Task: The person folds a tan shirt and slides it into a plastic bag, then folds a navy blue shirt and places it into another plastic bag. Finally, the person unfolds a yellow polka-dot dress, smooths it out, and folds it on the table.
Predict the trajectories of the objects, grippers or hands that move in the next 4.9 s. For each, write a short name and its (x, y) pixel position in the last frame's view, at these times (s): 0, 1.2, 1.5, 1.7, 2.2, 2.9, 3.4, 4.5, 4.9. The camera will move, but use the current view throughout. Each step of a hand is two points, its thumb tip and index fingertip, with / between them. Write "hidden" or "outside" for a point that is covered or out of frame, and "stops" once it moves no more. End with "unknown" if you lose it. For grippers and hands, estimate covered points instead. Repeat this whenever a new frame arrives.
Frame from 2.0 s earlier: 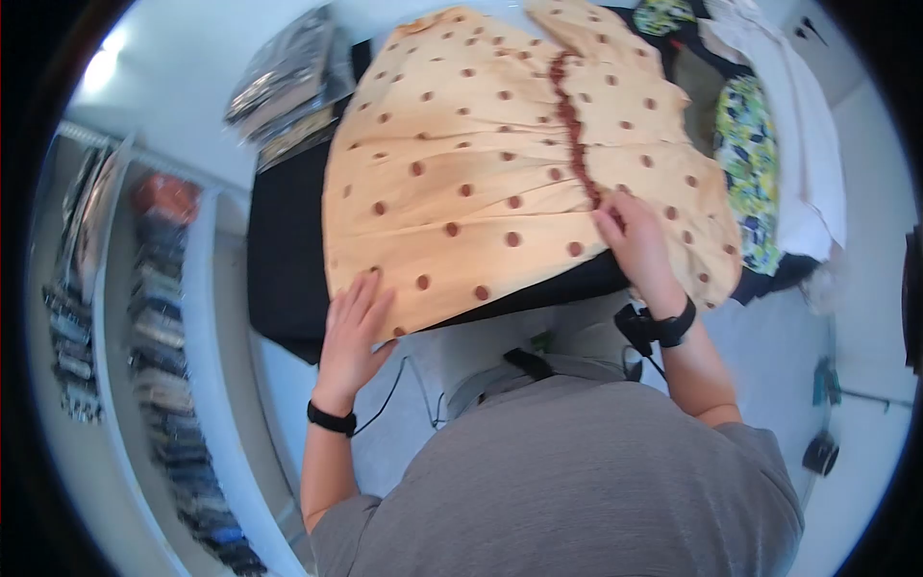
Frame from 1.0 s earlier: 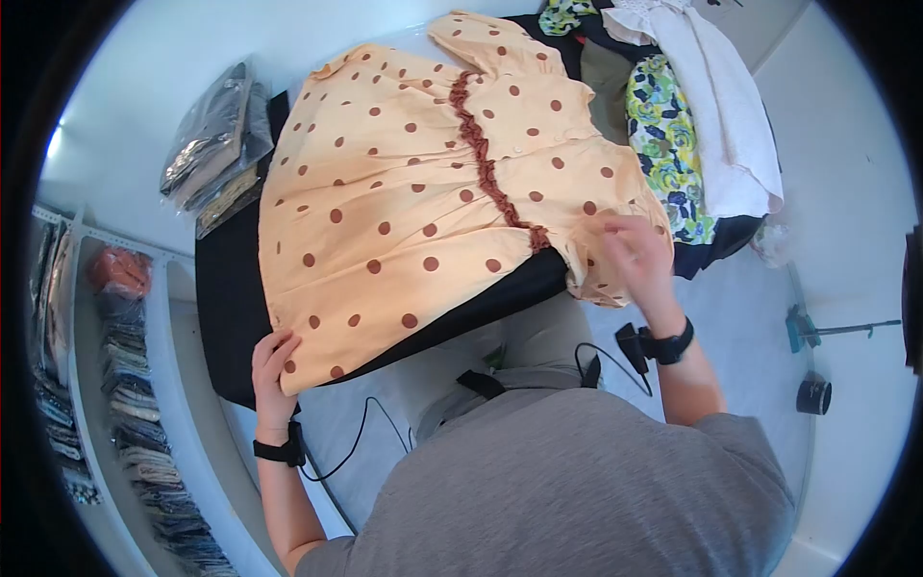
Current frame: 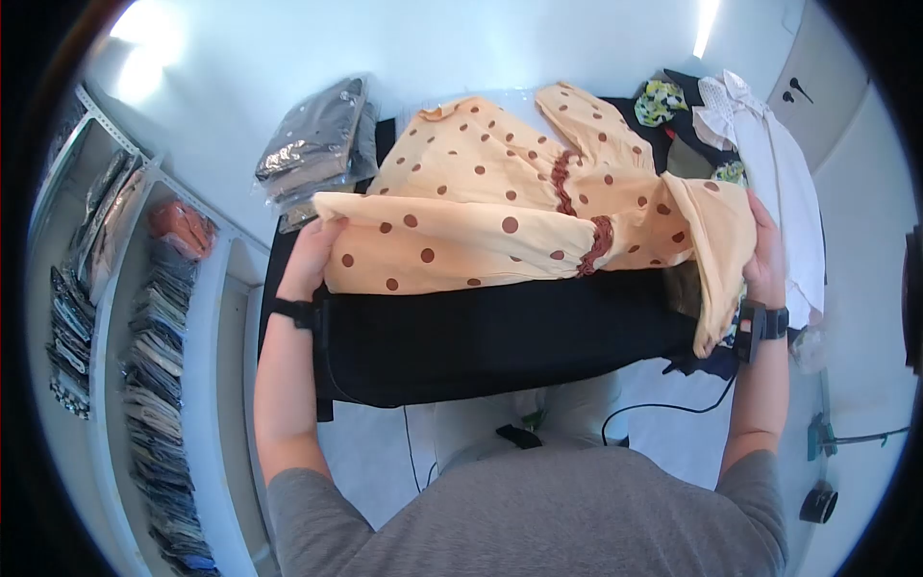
yellow polka-dot dress: (522, 209) (546, 198) (543, 200) (528, 200) (536, 251) (566, 275) (584, 283) (520, 288) (516, 280)
left hand: (343, 220)/(355, 218) (457, 221)/(455, 165) (355, 306)/(369, 252) (356, 291)/(376, 255) (322, 333)/(341, 317) (568, 276)/(587, 235) (488, 214)/(531, 194) (434, 337)/(472, 317) (391, 340)/(393, 296)
right hand: (746, 193)/(720, 187) (677, 180)/(672, 174) (676, 239)/(676, 234) (669, 228)/(675, 235) (710, 274)/(718, 275) (682, 327)/(678, 319) (682, 324)/(703, 291) (641, 337)/(626, 294) (581, 358)/(572, 311)

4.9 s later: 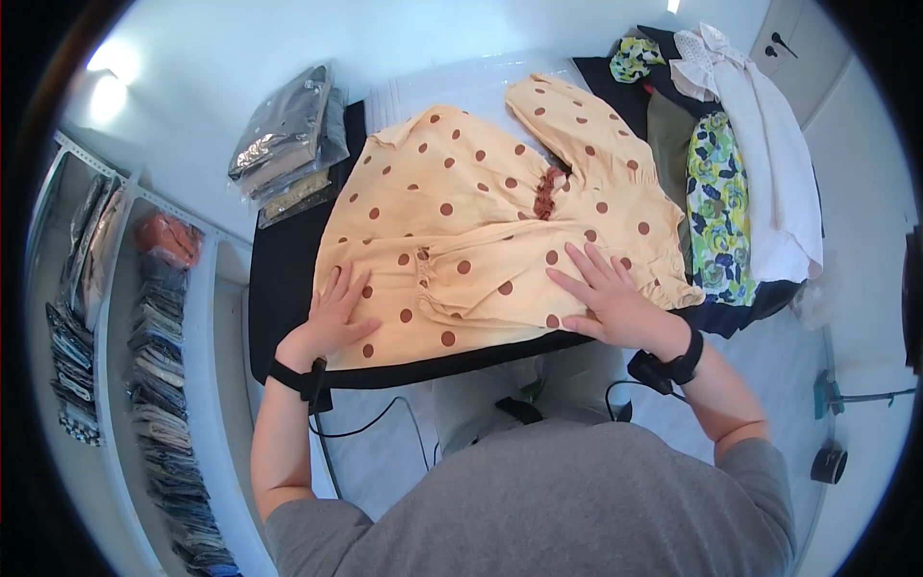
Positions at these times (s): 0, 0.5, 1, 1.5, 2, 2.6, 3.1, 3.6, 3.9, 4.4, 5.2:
yellow polka-dot dress: (493, 245) (491, 225) (492, 214) (467, 238) (472, 240) (463, 243) (467, 247) (471, 248) (474, 250) (478, 248) (474, 243)
left hand: (373, 320)/(371, 275) (382, 142)/(380, 132) (349, 110)/(353, 110) (340, 196)/(350, 190) (344, 198)/(335, 198) (320, 299)/(309, 318) (338, 352)/(343, 354) (280, 295)/(284, 305) (329, 210)/(328, 199) (350, 234)/(353, 226) (336, 223)/(339, 213)
right hand: (569, 322)/(555, 273) (546, 180)/(552, 169) (554, 176)/(559, 168) (560, 195)/(521, 192) (566, 197)/(536, 191) (567, 199)/(538, 193) (549, 185)/(529, 183) (541, 162)/(525, 157) (541, 158)/(544, 161) (544, 164)/(540, 153) (535, 161)/(547, 166)

